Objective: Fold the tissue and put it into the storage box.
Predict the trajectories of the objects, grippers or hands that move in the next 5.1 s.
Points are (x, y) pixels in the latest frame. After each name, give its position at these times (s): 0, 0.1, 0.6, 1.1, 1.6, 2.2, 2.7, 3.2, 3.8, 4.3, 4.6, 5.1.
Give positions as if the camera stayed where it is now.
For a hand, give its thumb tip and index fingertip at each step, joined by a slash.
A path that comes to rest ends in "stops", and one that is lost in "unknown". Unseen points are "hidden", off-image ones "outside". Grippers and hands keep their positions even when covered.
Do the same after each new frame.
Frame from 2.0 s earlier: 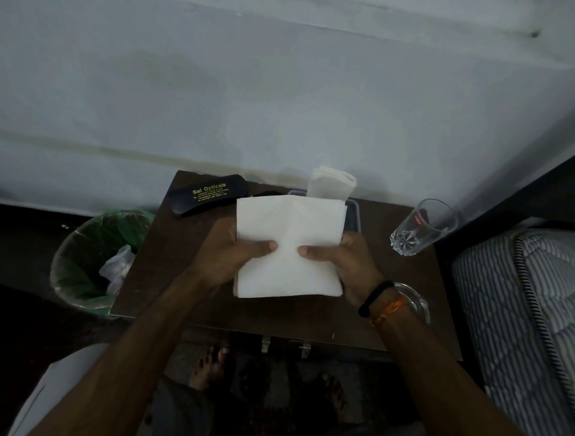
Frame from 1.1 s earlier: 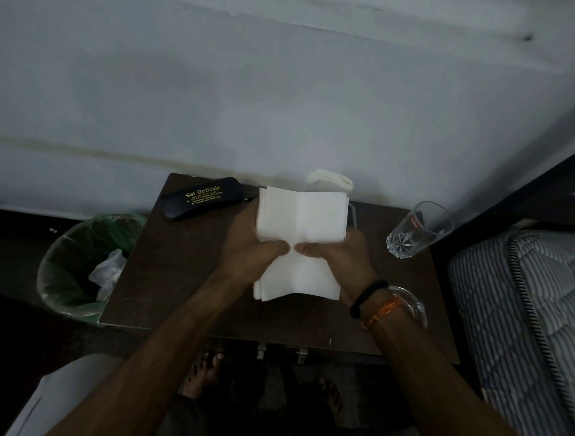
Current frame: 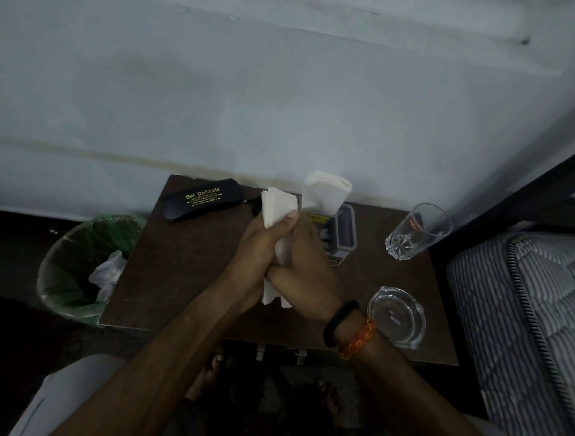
white tissue stack: (279, 243) (274, 241) (283, 240) (289, 240) (339, 199) (333, 190) (339, 198) (330, 197) (330, 201) (333, 202) (325, 206) (324, 208)
left hand: (296, 214)/(300, 211) (278, 205)/(293, 210) (297, 222)/(321, 215) (297, 207)/(310, 214) (315, 208)/(313, 205) (311, 201)/(308, 199) (317, 217)/(308, 210) (314, 222)/(302, 224) (315, 216)/(306, 210) (306, 215)/(304, 211) (304, 220)/(302, 210) (308, 224)/(295, 203)
right hand: (264, 259)/(280, 217) (262, 255)/(283, 206) (290, 227)/(317, 200) (284, 245)/(287, 224) (328, 212)/(335, 198) (332, 214)/(337, 205) (327, 219)/(339, 208) (331, 226)/(337, 220) (334, 210)/(342, 195) (337, 210)/(344, 194) (332, 222)/(335, 203) (336, 216)/(343, 214)

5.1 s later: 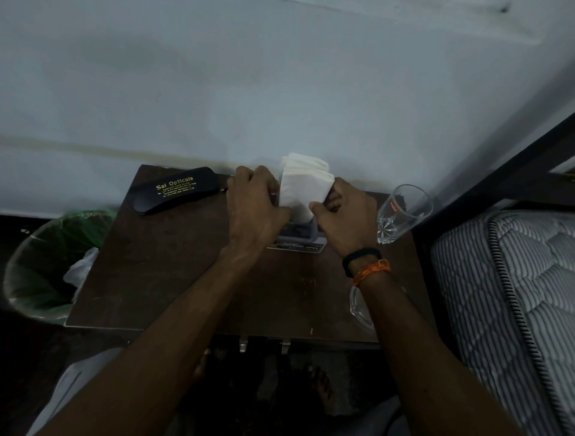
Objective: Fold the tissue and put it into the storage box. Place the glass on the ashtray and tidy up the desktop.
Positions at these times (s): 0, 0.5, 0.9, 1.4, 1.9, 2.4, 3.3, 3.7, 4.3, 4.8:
clear drinking glass: (402, 213) (402, 213) (402, 213) (402, 213) (402, 213) (402, 213) (402, 213) (407, 216) (407, 216) (425, 257)
left hand: (287, 211)/(272, 189) (291, 192)/(277, 173) (291, 194)/(282, 177) (289, 198)/(277, 182) (286, 206)/(275, 180) (289, 207)/(270, 182) (307, 295)/(302, 274) (302, 289)/(303, 267) stops
right hand: (315, 201)/(322, 198) (312, 196)/(319, 187) (312, 198)/(318, 177) (314, 201)/(315, 181) (313, 197)/(319, 185) (335, 202)/(329, 192) (362, 281)/(385, 270) (378, 226)/(423, 219) (380, 213)/(413, 210) (394, 255)/(426, 238)

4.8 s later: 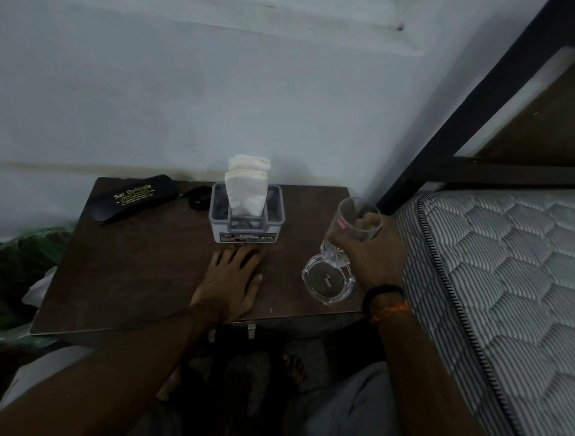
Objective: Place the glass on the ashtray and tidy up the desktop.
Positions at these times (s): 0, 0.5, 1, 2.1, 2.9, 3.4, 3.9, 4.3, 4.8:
white tissue stack: (246, 193) (246, 193) (246, 193) (246, 193) (246, 193) (246, 193) (246, 193) (246, 193) (267, 179)
gray plastic storage box: (246, 219) (246, 219) (246, 219) (246, 219) (246, 219) (246, 219) (246, 219) (249, 217) (266, 206)
clear drinking glass: (350, 230) (342, 259) (338, 262) (337, 222) (337, 190) stops
clear glass ashtray: (328, 278) (328, 278) (324, 280) (328, 239) (328, 207) stops
left hand: (259, 275)/(259, 255) (260, 276)/(259, 257) (259, 276)/(259, 256) (261, 276)/(261, 257) (261, 275)/(261, 256) (261, 274)/(258, 256) (227, 261)/(220, 254) (232, 252)/(222, 222) (250, 239)/(241, 205)
right hand: (328, 232)/(357, 217) (324, 268)/(353, 248) (313, 283)/(353, 261) (307, 241)/(339, 227) (308, 209)/(335, 199) (314, 207)/(339, 206) (264, 234)/(278, 232) (259, 240)/(275, 237) (274, 228)/(285, 219)

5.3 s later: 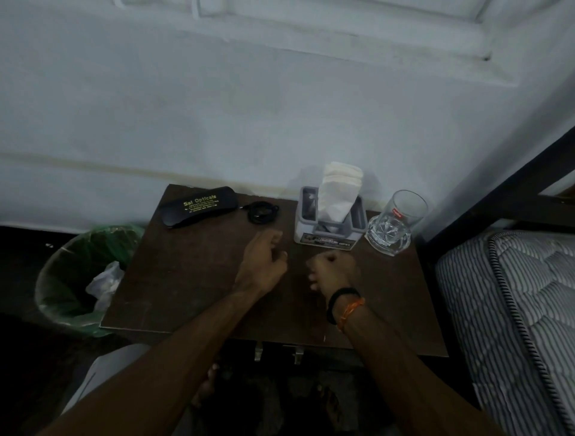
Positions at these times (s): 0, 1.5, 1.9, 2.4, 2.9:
left hand: (285, 254)/(282, 231) (184, 218)/(192, 190) (190, 218)/(199, 195) (186, 221)/(196, 194) (192, 230)/(197, 194)
right hand: (314, 259)/(313, 257) (263, 231)/(258, 218) (257, 227)/(262, 221) (259, 225)/(261, 218) (257, 229)/(259, 214)

